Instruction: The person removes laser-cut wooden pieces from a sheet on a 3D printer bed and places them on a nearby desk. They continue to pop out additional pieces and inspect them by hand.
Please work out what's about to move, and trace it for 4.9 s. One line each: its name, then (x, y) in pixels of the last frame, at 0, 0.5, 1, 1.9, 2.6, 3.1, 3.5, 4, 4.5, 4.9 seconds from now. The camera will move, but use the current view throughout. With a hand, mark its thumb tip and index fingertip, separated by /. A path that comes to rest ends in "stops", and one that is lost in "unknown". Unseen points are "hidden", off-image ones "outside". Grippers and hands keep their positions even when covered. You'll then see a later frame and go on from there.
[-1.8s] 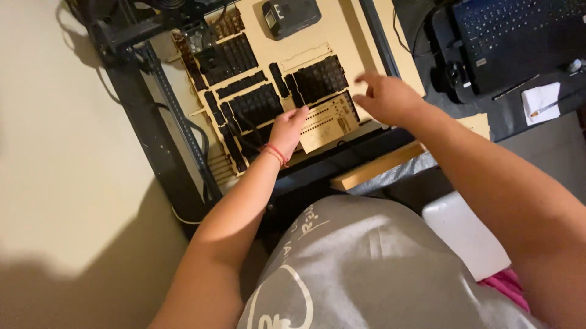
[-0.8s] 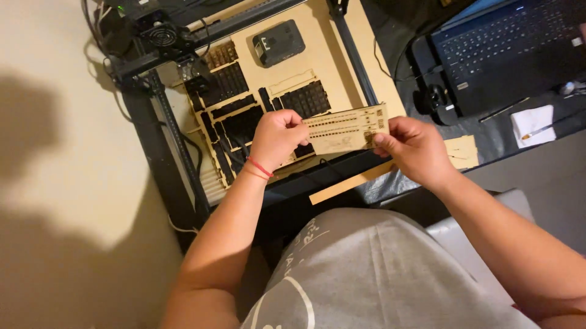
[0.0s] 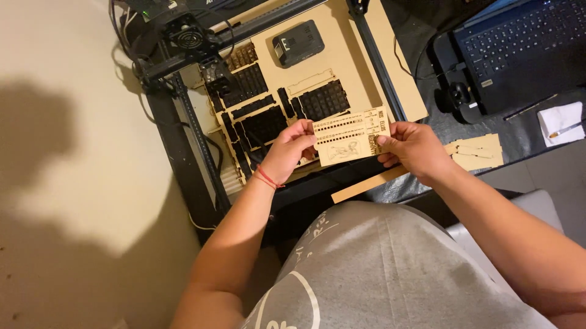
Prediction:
engraved wooden panel with rows of holes: (353, 136) (338, 130) (335, 127) outside (477, 151) stops
left hand: (316, 138)/(318, 135) (292, 141)/(293, 129) (291, 151)/(292, 141) (470, 164)/(470, 167) (320, 169)/(316, 167) (309, 161)/(297, 118) (306, 160)/(295, 116) (306, 160)/(296, 116) (300, 134)/(297, 121) (295, 120)/(297, 116)
right hand: (378, 138)/(383, 142) (366, 130)/(366, 126) (363, 123)/(366, 123) outside (497, 196)/(500, 194) (507, 145)/(508, 145) (447, 109)/(449, 107) (316, 142)/(308, 120) (326, 143)/(311, 127) (322, 139)/(312, 128)

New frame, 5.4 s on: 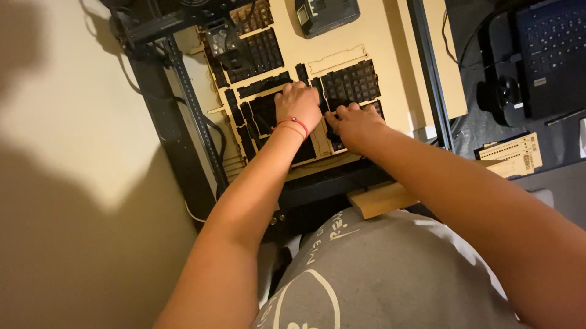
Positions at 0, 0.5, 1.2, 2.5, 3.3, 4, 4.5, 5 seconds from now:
left hand: (310, 107)/(313, 105) (306, 112)/(312, 105) (301, 111)/(305, 100) (309, 105)/(309, 108) (320, 157)/(304, 106) (319, 155)/(305, 102) stops
right hand: (345, 131)/(329, 116) (344, 135)/(329, 114) (335, 142)/(325, 122) (349, 146)/(329, 128) (337, 144)/(335, 141) (329, 142)/(328, 134) (324, 114)/(312, 97) (322, 111)/(319, 103)

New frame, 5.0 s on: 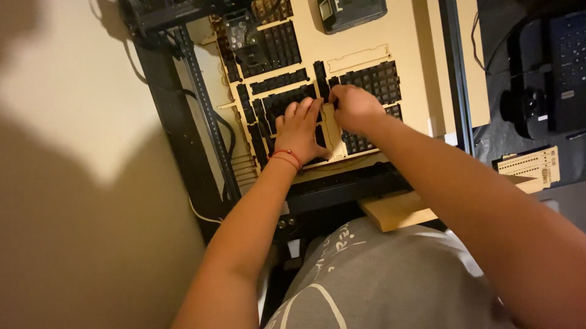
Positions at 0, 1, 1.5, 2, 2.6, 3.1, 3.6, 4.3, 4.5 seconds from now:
narrow wooden strip: (332, 131) (345, 122) (505, 142) outside (480, 207) (482, 185) (467, 185) (569, 218) outside
left hand: (329, 158)/(321, 101) (333, 160)/(322, 99) (415, 157)/(431, 129) (474, 178)/(499, 163) (384, 180)/(395, 167) (399, 166)/(414, 160) (411, 177)/(413, 179) (460, 170)/(457, 179) (533, 200)/(533, 197)
right hand: (339, 113)/(335, 104) (352, 94)/(353, 90) (530, 124)/(544, 119) outside (496, 198)/(520, 198) (500, 174)/(514, 176) (482, 170)/(487, 171) (585, 247)/(575, 249) outside

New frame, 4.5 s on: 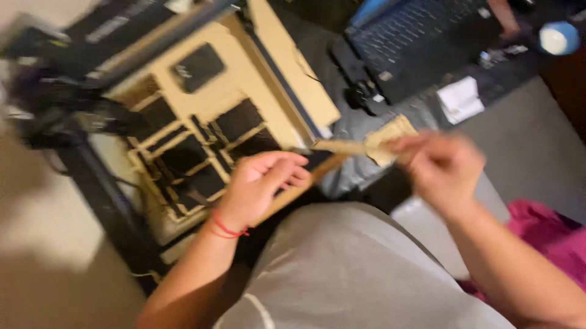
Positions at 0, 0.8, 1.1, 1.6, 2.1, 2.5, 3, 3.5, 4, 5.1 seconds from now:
narrow wooden strip: (353, 147) (397, 143) (394, 147) hidden hidden hidden hidden hidden hidden hidden
left hand: (291, 164)/(304, 162) (392, 165)/(387, 158) (282, 151)/(278, 145) (213, 112)/(210, 107) (215, 114)/(209, 108) (201, 120)/(207, 106) (202, 116)/(208, 108) (202, 113)/(206, 107) (209, 119)/(207, 108) (199, 126)/(201, 126)
right hand: (406, 155)/(414, 163) (416, 133)/(420, 131) (412, 133)/(411, 126) (361, 117)/(357, 116) (251, 117)/(244, 102) (248, 110)/(245, 101) (256, 112)/(257, 106) (252, 104)/(237, 91) (244, 119)/(221, 101) (249, 118)/(231, 85)

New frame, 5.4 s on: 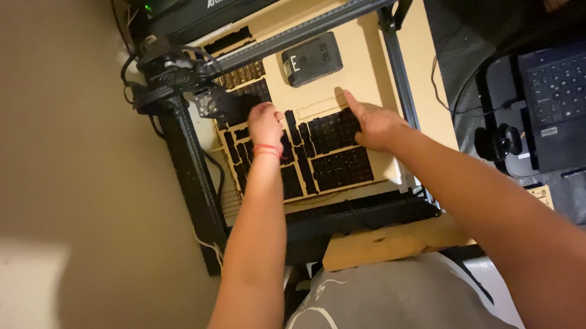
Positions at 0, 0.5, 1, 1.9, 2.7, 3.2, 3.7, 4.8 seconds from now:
left hand: (273, 105)/(277, 105) (300, 118)/(298, 110) (302, 118)/(297, 108) (295, 113)/(297, 114) (294, 114)/(296, 112) (291, 112)/(293, 119) (300, 116)/(296, 116) (303, 108)/(292, 110)
right hand: (356, 140)/(347, 93) (356, 141)/(346, 94) (356, 142)/(345, 97) (356, 136)/(350, 96) (358, 141)/(353, 108) (359, 140)/(353, 98) (360, 138)/(358, 105) (345, 129)/(349, 95)

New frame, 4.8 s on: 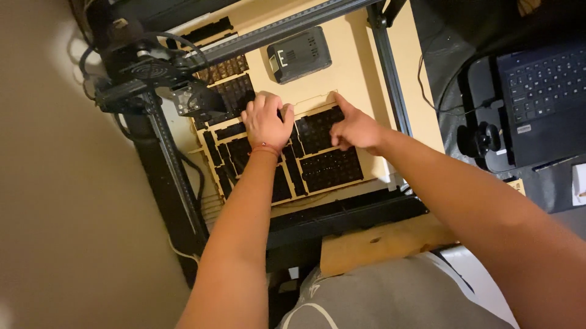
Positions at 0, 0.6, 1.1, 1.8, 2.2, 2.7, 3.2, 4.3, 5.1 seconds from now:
left hand: (289, 109)/(278, 111) (284, 113)/(279, 112) (287, 120)/(282, 110) (277, 117)/(279, 107) (287, 129)/(279, 124) (285, 124)/(281, 123) stops
right hand: (334, 132)/(337, 96) (351, 112)/(346, 97) (346, 121)/(333, 111) (339, 112)/(333, 90) (334, 116)/(332, 87) (316, 116)/(311, 100) (300, 122)/(290, 97) (297, 122)/(280, 110) (304, 107)/(297, 94)

